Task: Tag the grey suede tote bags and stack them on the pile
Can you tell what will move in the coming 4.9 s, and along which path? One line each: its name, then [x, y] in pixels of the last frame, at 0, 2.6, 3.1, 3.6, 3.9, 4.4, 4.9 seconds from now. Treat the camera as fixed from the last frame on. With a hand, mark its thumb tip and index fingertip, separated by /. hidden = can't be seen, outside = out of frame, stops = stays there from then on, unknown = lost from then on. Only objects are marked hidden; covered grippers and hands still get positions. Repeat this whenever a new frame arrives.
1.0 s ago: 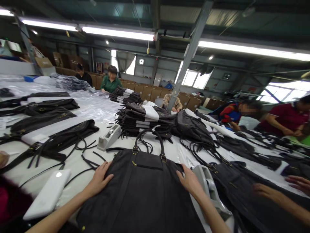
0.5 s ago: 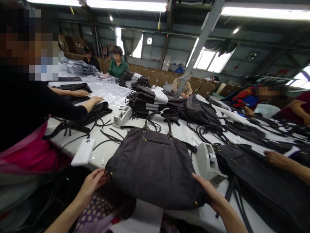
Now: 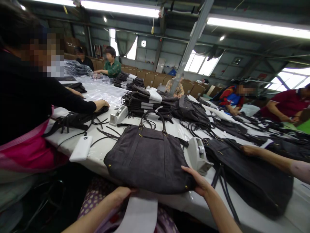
dark grey suede tote bag: [148, 159] [138, 136] [137, 141] stops
left hand: [139, 189]/[138, 186] [134, 124]/[136, 128] [128, 125]/[127, 126] unknown
right hand: [181, 167]/[178, 165] [136, 121]/[134, 122] [137, 127]/[136, 128] [135, 126]/[136, 127] [134, 123]/[136, 126] stops

